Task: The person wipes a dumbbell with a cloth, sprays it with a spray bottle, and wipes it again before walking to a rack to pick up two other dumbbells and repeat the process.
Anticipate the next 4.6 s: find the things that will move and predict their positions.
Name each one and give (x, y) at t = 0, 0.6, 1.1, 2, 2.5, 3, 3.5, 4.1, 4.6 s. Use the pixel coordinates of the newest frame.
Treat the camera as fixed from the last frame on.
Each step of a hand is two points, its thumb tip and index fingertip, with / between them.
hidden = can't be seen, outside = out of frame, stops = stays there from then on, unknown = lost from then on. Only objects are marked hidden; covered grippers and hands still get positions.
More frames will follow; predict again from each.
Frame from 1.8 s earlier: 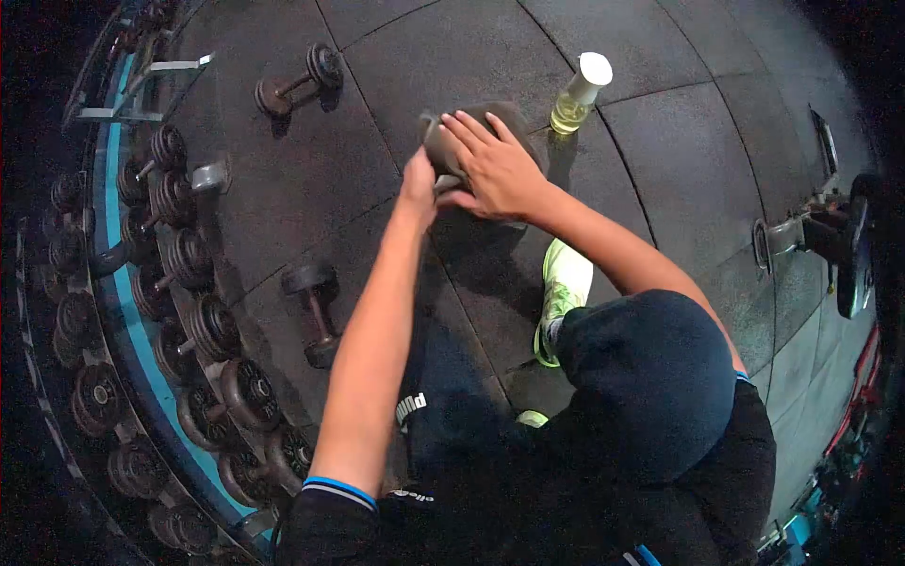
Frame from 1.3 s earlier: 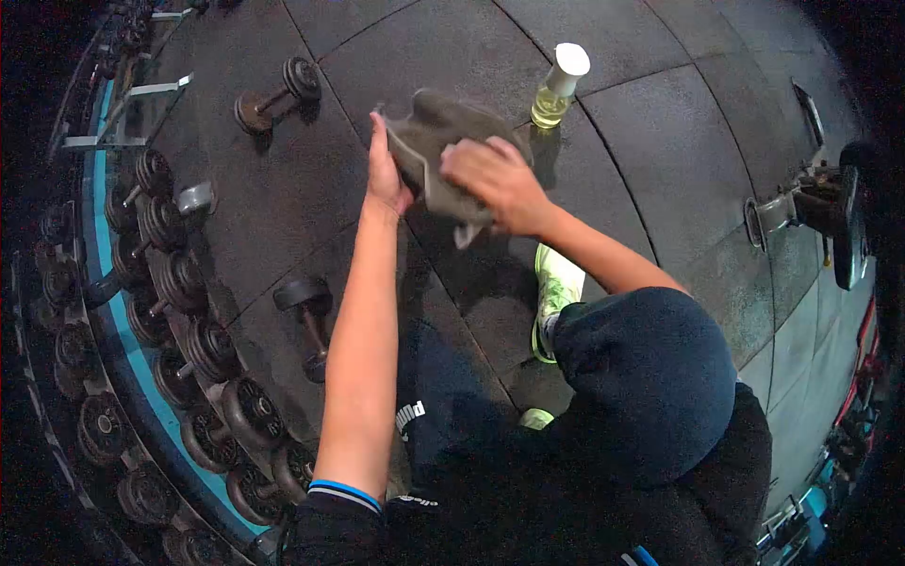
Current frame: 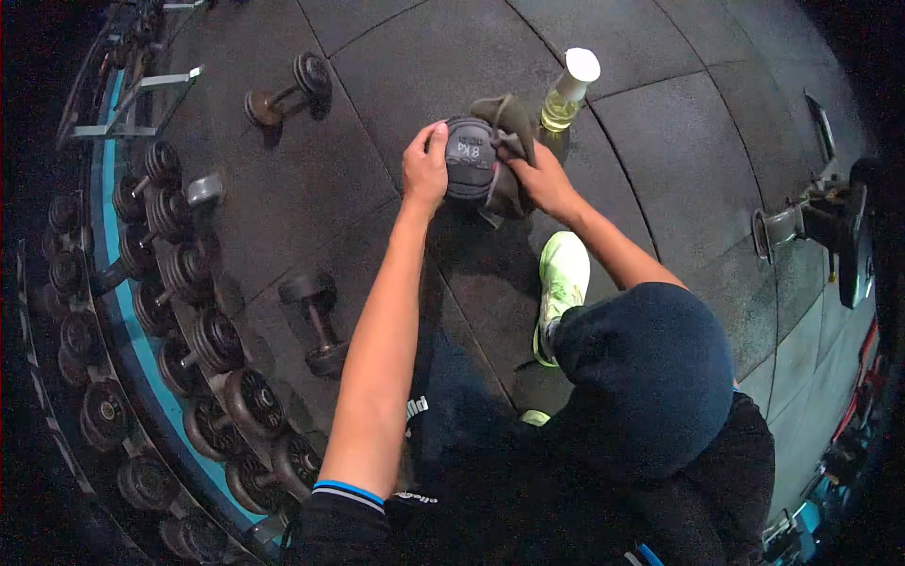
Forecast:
black 8 kg dumbbell: (468, 158) (471, 157) (476, 162) (448, 143) (461, 153) (472, 163) (474, 156) (480, 158) (469, 182)
olive-brown cloth: (509, 149) (527, 158) (511, 125) (477, 163) (467, 158) (568, 177) (534, 173) (620, 193) (608, 168)
left hand: (441, 123)/(442, 123) (431, 125)/(435, 125) (443, 142)/(428, 122) (429, 141)/(434, 120) (418, 136)/(437, 126) (417, 129)/(433, 118) (425, 125)/(432, 116) (413, 117)/(418, 119) (394, 165)/(404, 157)
right hand: (498, 151)/(492, 135) (496, 162)/(490, 156) (492, 159)/(498, 137) (503, 241)/(477, 197) (491, 229)/(463, 192) (588, 168)/(574, 178) (510, 197)/(505, 206) (630, 146)/(642, 159) (466, 211)/(452, 186)

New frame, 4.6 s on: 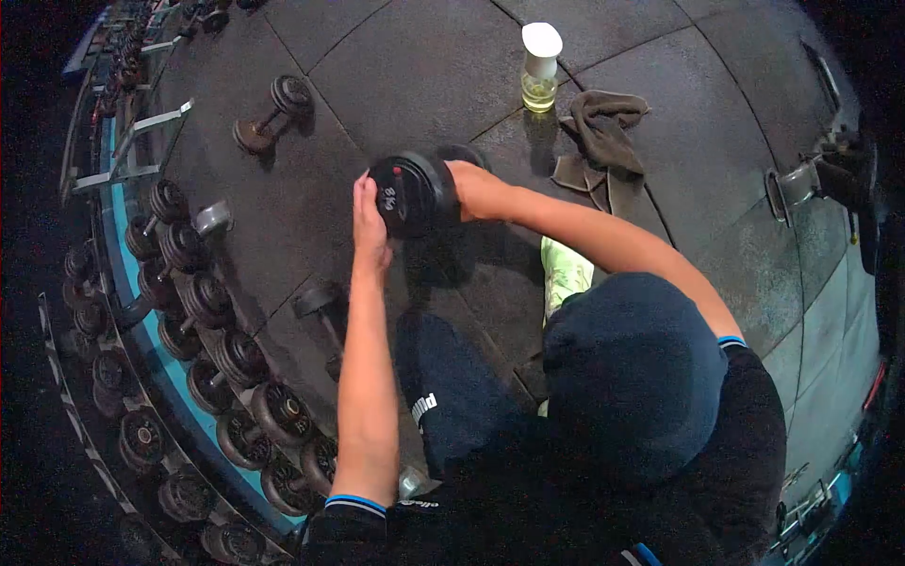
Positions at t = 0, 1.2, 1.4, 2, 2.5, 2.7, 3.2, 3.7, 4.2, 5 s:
black 8 kg dumbbell: (421, 192) (402, 165) (413, 154) (422, 144) (422, 144) (421, 145) (428, 151) (428, 151) (428, 138) (422, 132)
clear spray bottle with white top: (540, 68) (540, 68) (540, 68) (560, 80) (486, 177) (481, 181) (478, 174) (494, 165) (546, 147) (528, 138)
left hand: (367, 179)/(379, 167) (432, 196)/(383, 165) (425, 187)/(375, 154) (422, 190)/(372, 144) (420, 181)/(366, 165) (419, 182)/(377, 173) (450, 276)/(441, 263) (459, 247)/(449, 220) (419, 198)/(395, 153) (415, 183)/(384, 143)
right hand: (451, 209)/(432, 187) (444, 152)/(437, 140) (529, 92)/(563, 74) (539, 60)/(546, 47) (446, 169)/(444, 146) (437, 173)/(436, 153) (437, 161)/(435, 139) (458, 148)/(461, 121) (514, 121)/(521, 95) (494, 112)/(504, 96)

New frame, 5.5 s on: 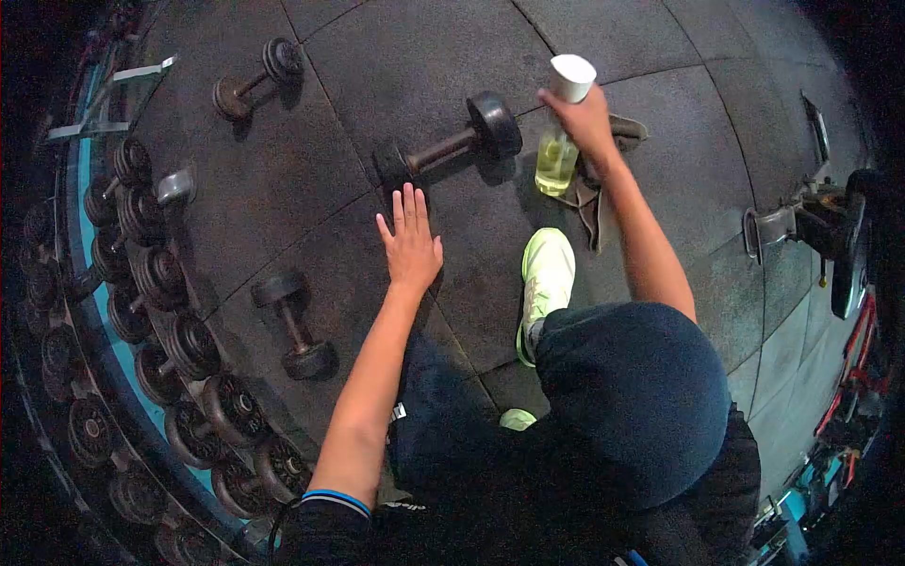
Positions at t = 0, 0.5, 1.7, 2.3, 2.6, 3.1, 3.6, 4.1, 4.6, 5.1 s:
black 8 kg dumbbell: (438, 130) (445, 138) (433, 149) (472, 123) stops
olive-brown cloth: (594, 181) (594, 181) (478, 197) (412, 150) (407, 150) (395, 145) (401, 140) (423, 148) (414, 144) (414, 146)
clear spray bottle with white top: (563, 126) (563, 55) (574, 60) stops
right hand: (539, 92)/(555, 80) (543, 25)/(569, 14) (517, 185)/(507, 169) (377, 182)/(394, 122) (371, 166)/(393, 128) (396, 196)/(392, 131) (405, 197)/(402, 145) (389, 204)/(422, 170) (399, 193)/(419, 170) (428, 218)/(424, 180)

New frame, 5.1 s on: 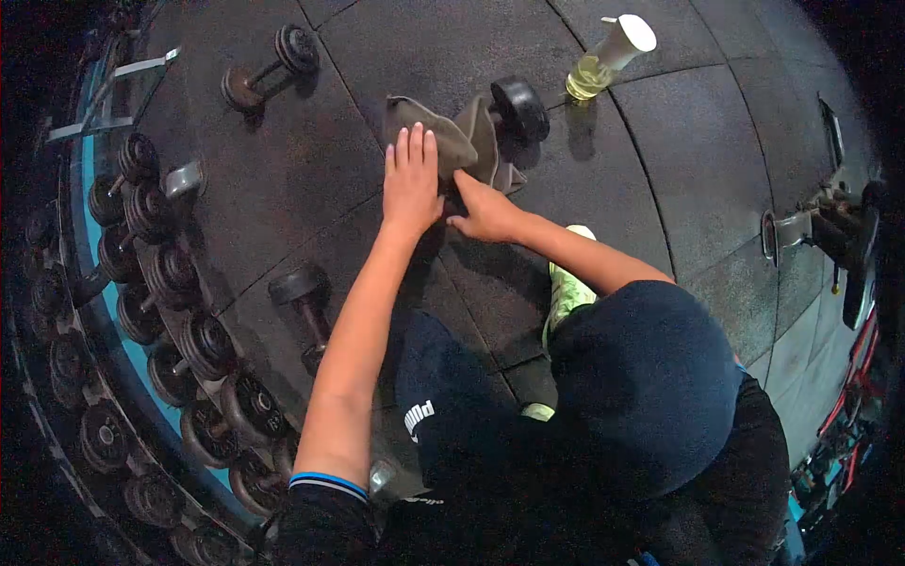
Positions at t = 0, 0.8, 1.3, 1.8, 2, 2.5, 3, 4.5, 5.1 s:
black 8 kg dumbbell: (503, 117) (494, 91) (505, 112) (497, 99) (504, 109) (480, 131) (461, 122) (470, 146) (484, 182)
olive-brown cloth: (452, 144) (454, 146) (450, 153) (454, 143) (447, 147) (451, 222) (529, 107) (503, 106) (546, 172)
left hand: (442, 176)/(429, 135) (426, 123)/(424, 111) (423, 185)/(414, 133) (423, 158)/(412, 103) (432, 173)/(441, 142) (453, 245)/(442, 235) (439, 134)/(400, 105) (438, 142)/(422, 123) (475, 210)/(450, 183)
right hand: (458, 215)/(453, 176) (505, 221)/(500, 210) (504, 204)/(500, 194) (503, 210)/(499, 193) (484, 194)/(494, 158) (499, 224)/(499, 211) (518, 86)/(529, 49) (505, 109)/(500, 91) (500, 135)/(500, 128)

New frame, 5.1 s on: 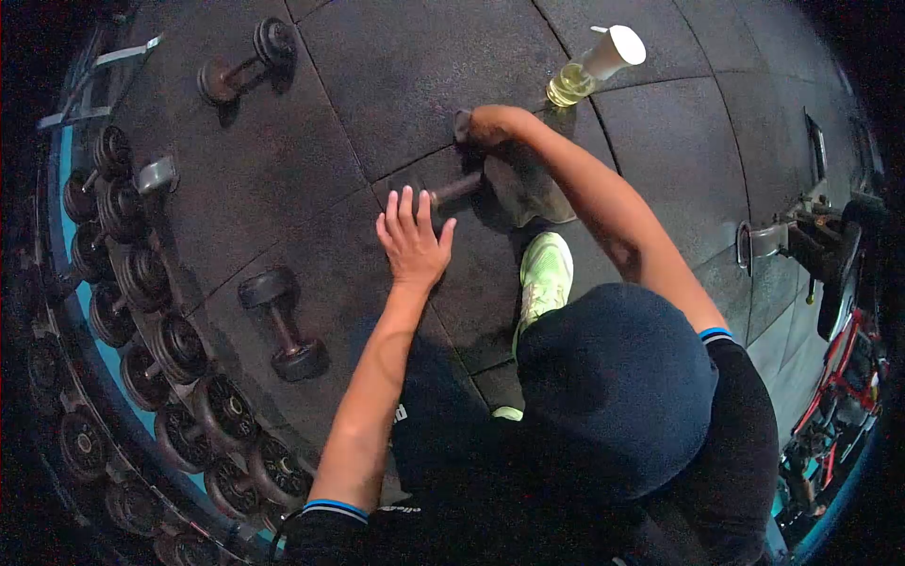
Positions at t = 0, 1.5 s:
black 8 kg dumbbell: (457, 188) (432, 105)
olive-brown cloth: (520, 177) (503, 132)
left hand: (447, 216)/(422, 188) (406, 111)/(404, 101)
right hand: (476, 138)/(476, 131) (499, 138)/(479, 110)

